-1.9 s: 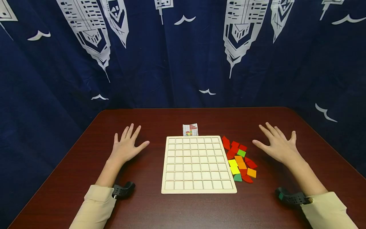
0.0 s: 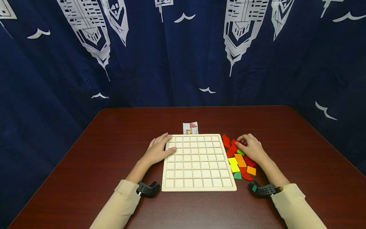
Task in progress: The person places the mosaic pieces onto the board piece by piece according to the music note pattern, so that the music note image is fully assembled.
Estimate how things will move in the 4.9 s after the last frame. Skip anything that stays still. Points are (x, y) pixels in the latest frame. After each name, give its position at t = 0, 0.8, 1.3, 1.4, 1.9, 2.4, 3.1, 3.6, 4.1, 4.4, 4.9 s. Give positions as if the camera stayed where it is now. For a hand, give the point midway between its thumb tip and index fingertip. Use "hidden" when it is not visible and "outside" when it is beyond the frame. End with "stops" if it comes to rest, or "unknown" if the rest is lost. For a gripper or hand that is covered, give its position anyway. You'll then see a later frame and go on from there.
red square tile: (234, 143) (234, 143) (235, 143) (234, 142) (235, 142) (235, 142) (235, 141) (227, 139) (215, 138) (208, 137) (199, 136)
right hand: (241, 143) (239, 143) (237, 143) (237, 143) (238, 142) (238, 142) (238, 140) (231, 139) (218, 136) (211, 136) (203, 135)

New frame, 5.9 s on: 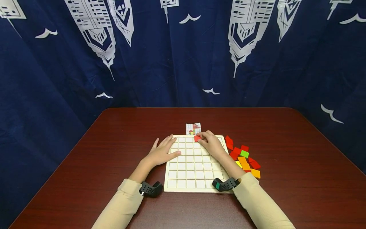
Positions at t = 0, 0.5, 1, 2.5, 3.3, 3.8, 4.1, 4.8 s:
right hand: (201, 138) (201, 138) (202, 140) (233, 137) (230, 138) (231, 138) (232, 139) (227, 133)

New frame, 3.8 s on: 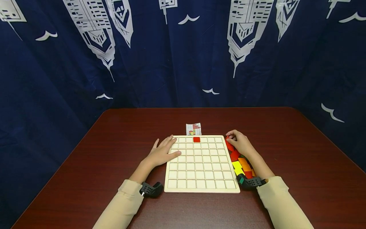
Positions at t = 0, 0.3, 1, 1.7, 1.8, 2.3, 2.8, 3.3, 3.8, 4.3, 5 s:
red triangle tile: (228, 137) (229, 138) (224, 133) (206, 137) (206, 138) (205, 139) stops
right hand: (231, 138) (232, 138) (226, 133) (210, 137) (210, 137) (209, 138) (209, 140) (208, 140) (209, 140) (216, 142) (234, 141)

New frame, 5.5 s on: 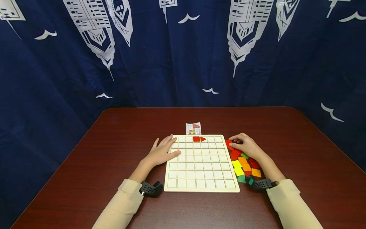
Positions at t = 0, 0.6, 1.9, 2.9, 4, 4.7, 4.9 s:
red square tile: (229, 143) (230, 142) (229, 141) (210, 143) (198, 144) stops
right hand: (233, 142) (234, 142) (233, 139) (213, 141) (201, 143) stops

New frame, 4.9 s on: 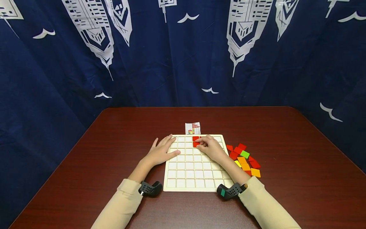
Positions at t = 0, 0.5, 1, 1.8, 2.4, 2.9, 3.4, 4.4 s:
right hand: (200, 144) (203, 143) (213, 143) (241, 143) (245, 146) (245, 146) (245, 145) (241, 140)

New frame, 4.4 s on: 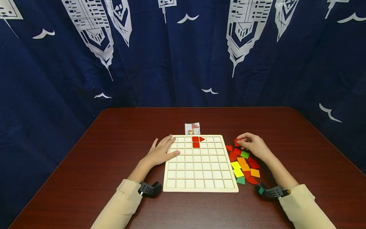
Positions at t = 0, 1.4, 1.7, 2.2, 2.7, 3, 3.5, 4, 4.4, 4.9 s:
red square tile: (238, 142) (209, 143) (205, 144) stops
right hand: (241, 140) (213, 142) (209, 143) (207, 143) (207, 143) (206, 143) (205, 144) (207, 144) (209, 143) (227, 142)

